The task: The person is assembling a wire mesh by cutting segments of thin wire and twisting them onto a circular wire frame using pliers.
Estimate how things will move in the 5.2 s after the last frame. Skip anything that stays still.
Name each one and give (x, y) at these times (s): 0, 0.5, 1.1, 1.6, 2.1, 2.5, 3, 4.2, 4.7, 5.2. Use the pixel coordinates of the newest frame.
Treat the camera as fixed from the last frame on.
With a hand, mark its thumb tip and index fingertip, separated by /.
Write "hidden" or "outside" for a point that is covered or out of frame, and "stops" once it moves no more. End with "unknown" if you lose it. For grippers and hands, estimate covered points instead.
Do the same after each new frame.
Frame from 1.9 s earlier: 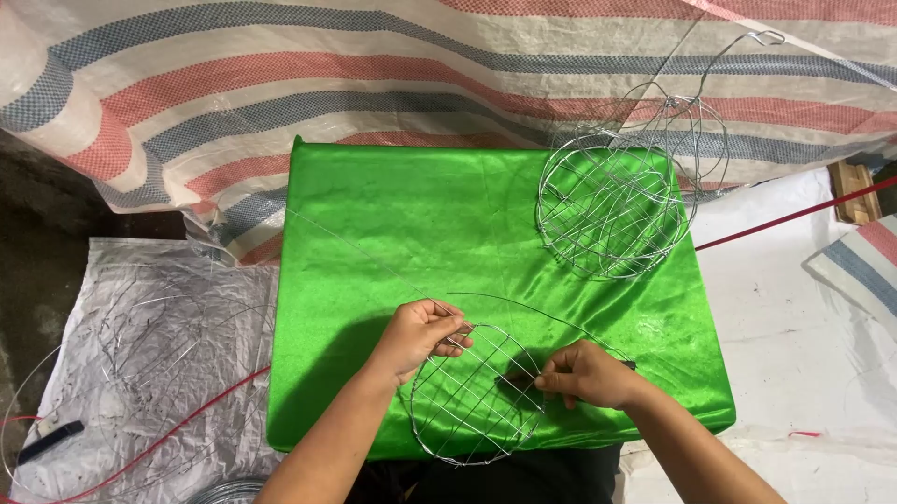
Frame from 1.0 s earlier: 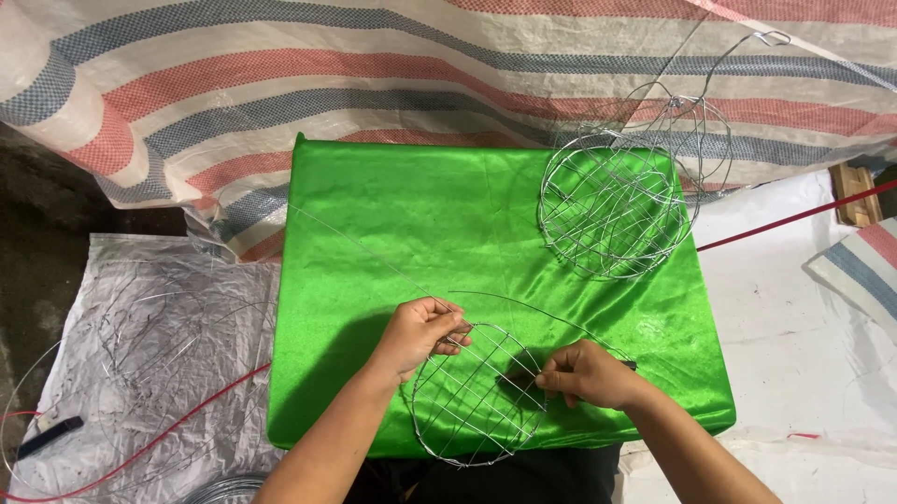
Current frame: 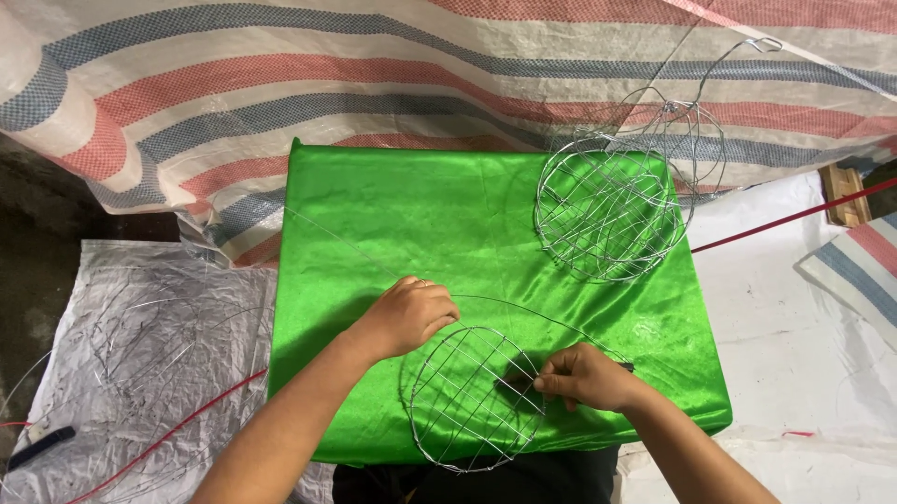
red and black pliers: (527, 382) (527, 382) (557, 387) (626, 381) (495, 372) (517, 375) (499, 370) (501, 372) (505, 379) (541, 398)
long thin wire: (399, 284) (397, 279) (430, 276) (427, 292) (420, 319) (409, 325) (409, 341) (407, 356) (399, 355) (354, 333)
left hand: (451, 320)/(452, 319) (446, 312)/(448, 311) (463, 275)/(465, 275) (482, 286)/(485, 282) (470, 317)/(486, 301) (469, 305)/(470, 299) (475, 317)/(475, 311) (477, 340)/(473, 335) (480, 348)/(479, 346) (443, 324)/(443, 326)
right hand: (536, 388)/(546, 397) (541, 379)/(545, 390) (584, 411)/(587, 398) (620, 432)/(604, 383) (508, 436)/(492, 364) (515, 428)/(520, 372) (495, 422)/(503, 363) (492, 430)/(486, 390) (500, 427)/(495, 407) (572, 463)/(527, 412)

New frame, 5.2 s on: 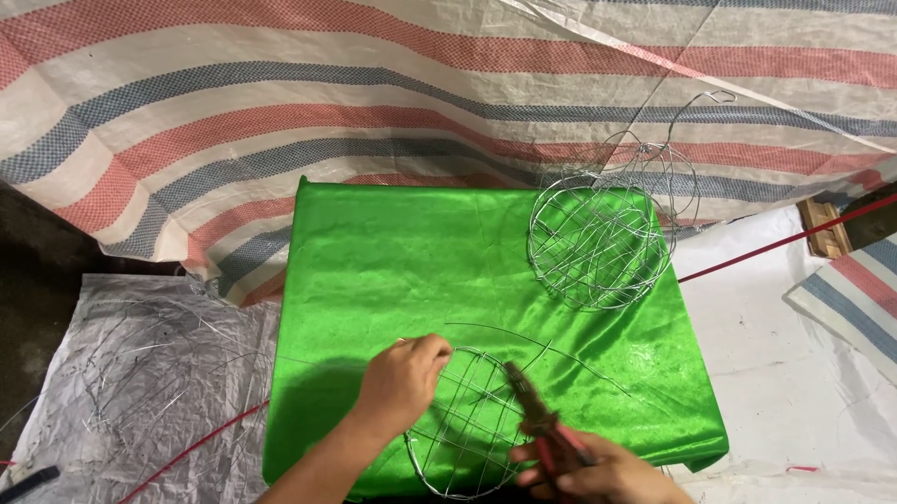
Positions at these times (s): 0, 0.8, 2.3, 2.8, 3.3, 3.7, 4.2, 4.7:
red and black pliers: (540, 423) (655, 396) stops
long thin wire: (357, 361) hidden (440, 240) (444, 234) (441, 219) (442, 235) (441, 240) (443, 217)
wire basket bundle with hook: (607, 230) (607, 230) (607, 230) (607, 230) (607, 230) (612, 247) stops
left hand: (443, 351)/(443, 353) (554, 393)/(548, 397) (245, 263)/(233, 257) (373, 234)/(371, 234) (364, 224)/(362, 225) (366, 237)/(364, 244) (364, 240)/(364, 242) (391, 222)/(382, 221)
right hand: (571, 487)/(526, 437) (580, 378)/(575, 352) (496, 243)/(480, 227) (656, 326)/(669, 316) (595, 322)/(592, 301) (586, 307)/(608, 284) (585, 314)/(590, 295) (607, 309)/(614, 325)

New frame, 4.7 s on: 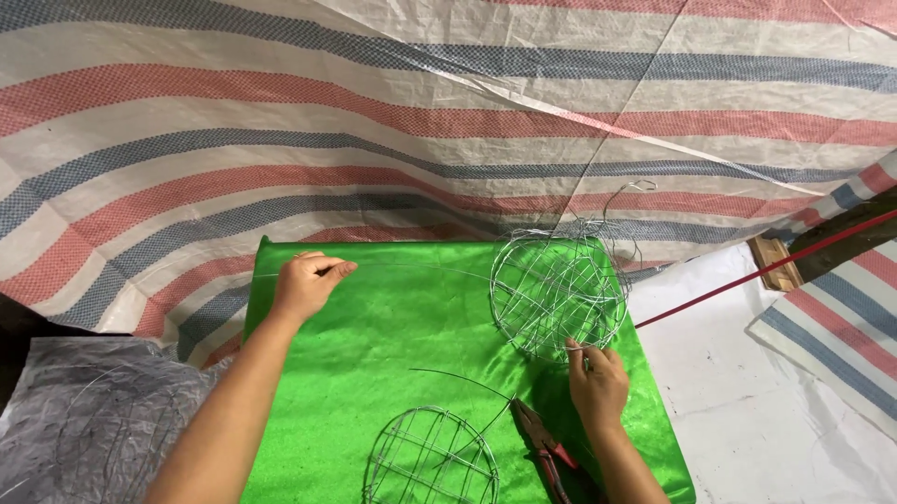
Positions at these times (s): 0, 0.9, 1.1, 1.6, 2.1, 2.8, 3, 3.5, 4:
round wire mesh frame: (432, 475) (432, 475) (432, 475) (432, 466) (437, 463) (430, 447) (430, 452) (449, 454) (465, 457)
long thin wire: (399, 265) (402, 298) stops
left hand: (354, 268)/(346, 267) (397, 309)/(401, 276) (389, 313)/(383, 273) (400, 444)/(391, 407) (405, 427)/(413, 411) (391, 384)/(404, 363) (397, 393)/(411, 375) (393, 394)/(409, 372) (395, 406)/(426, 391)
right hand: (570, 343)/(578, 358) (650, 381)/(668, 372) (633, 384)/(660, 367) (519, 426)/(515, 420) (488, 412)/(483, 402) (556, 415)/(551, 406) (520, 424)/(511, 421) (528, 418)/(518, 416) (553, 417)/(547, 406)

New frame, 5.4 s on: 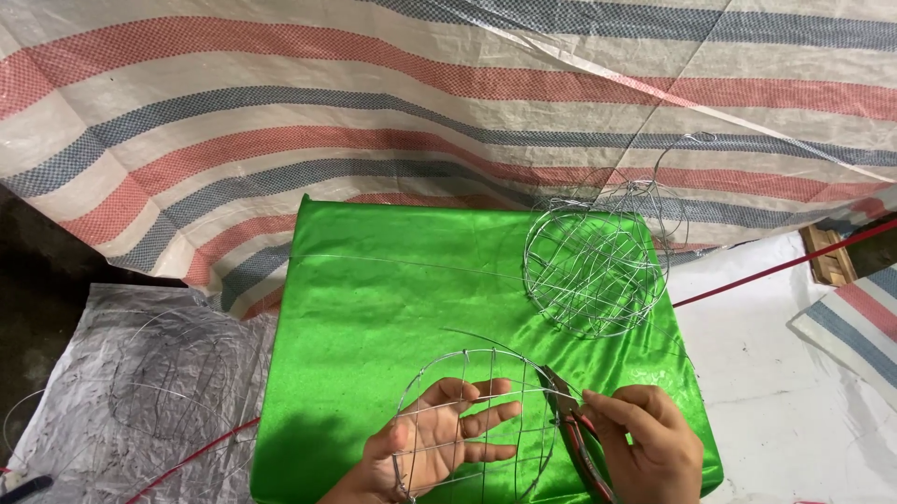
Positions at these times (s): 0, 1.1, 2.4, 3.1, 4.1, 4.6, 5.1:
round wire mesh frame: (476, 430) (481, 437) (483, 445) (483, 449) (493, 446) (493, 453) (499, 454)
left hand: (408, 433)/(475, 397) (427, 439)/(488, 387) (449, 423)/(474, 387) (457, 421)/(480, 391) (461, 420)/(481, 398) (473, 428)/(489, 406) (478, 431)/(488, 403)
right hand: (588, 412)/(590, 399) (553, 395)/(569, 383) (496, 399)/(492, 395) (493, 409)/(488, 405) (500, 401)/(501, 396) (497, 407)/(491, 406) (497, 409)/(491, 406)

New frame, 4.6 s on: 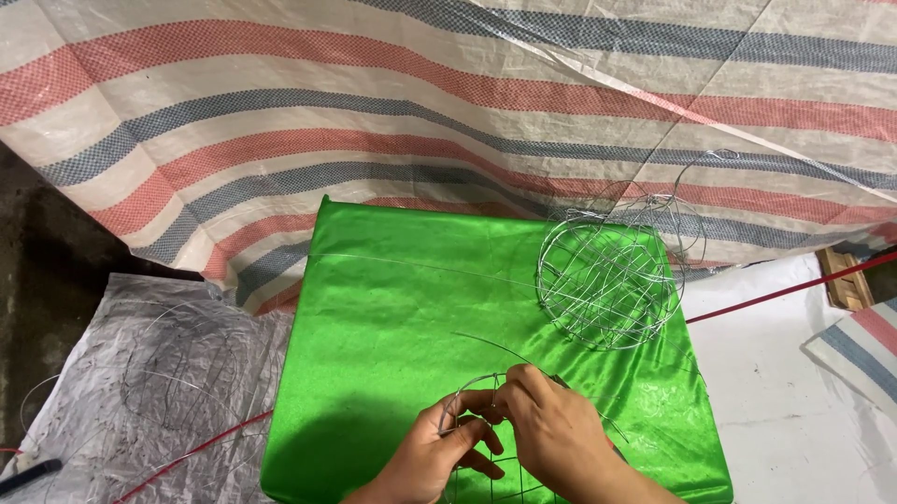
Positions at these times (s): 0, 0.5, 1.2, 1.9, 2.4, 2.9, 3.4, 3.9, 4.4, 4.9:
round wire mesh frame: (503, 452) (510, 453) (511, 452) (506, 450) (503, 427) (503, 427) (504, 425) (506, 428) (506, 431) (499, 428)
left hand: (484, 426)/(501, 405) (489, 429)/(499, 402) (485, 430)/(491, 383) (474, 435)/(490, 388) (462, 413)/(474, 376) (460, 406)/(472, 379) (478, 422)/(477, 382) (480, 423)/(481, 380) (465, 402)/(480, 382) (443, 398)/(465, 377)
right hand: (509, 406)/(503, 405) (509, 409)/(504, 406) (475, 417)/(476, 406) (456, 420)/(458, 415) (553, 380)/(551, 368) (551, 381)/(553, 368) (565, 370)/(562, 369) (538, 382)/(541, 377) (542, 390)/(545, 385) (583, 381)/(575, 369)

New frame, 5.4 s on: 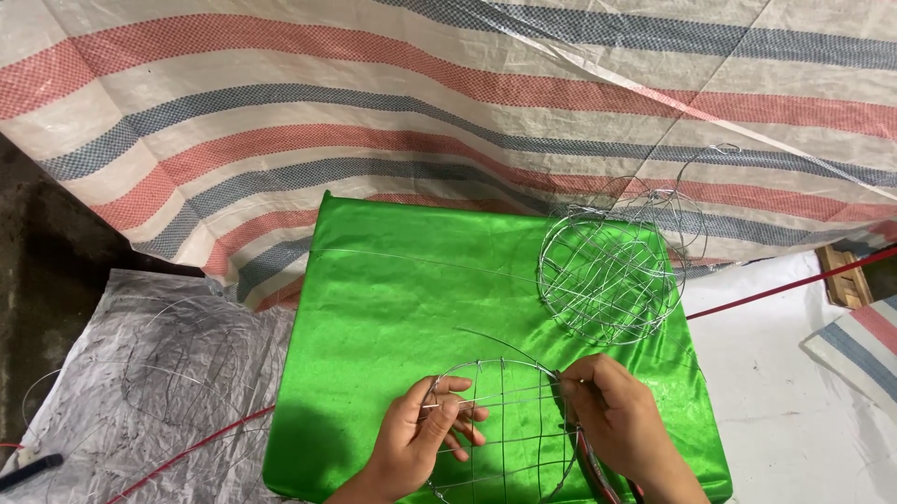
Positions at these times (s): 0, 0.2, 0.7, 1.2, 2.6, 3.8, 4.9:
round wire mesh frame: (500, 435) (503, 439) (504, 446) (510, 451) (502, 448) stops
left hand: (454, 406)/(469, 385) (461, 412)/(472, 390) (467, 413)/(469, 417) (471, 416)/(472, 420) (479, 427)/(485, 431) (471, 424)/(471, 422) (475, 422)/(488, 428)
right hand: (565, 388)/(567, 386) (577, 383)/(576, 378) (547, 394)/(558, 378) (520, 402)/(524, 399) (479, 420)/(496, 422) (478, 413)/(493, 424) (487, 405)/(487, 400)

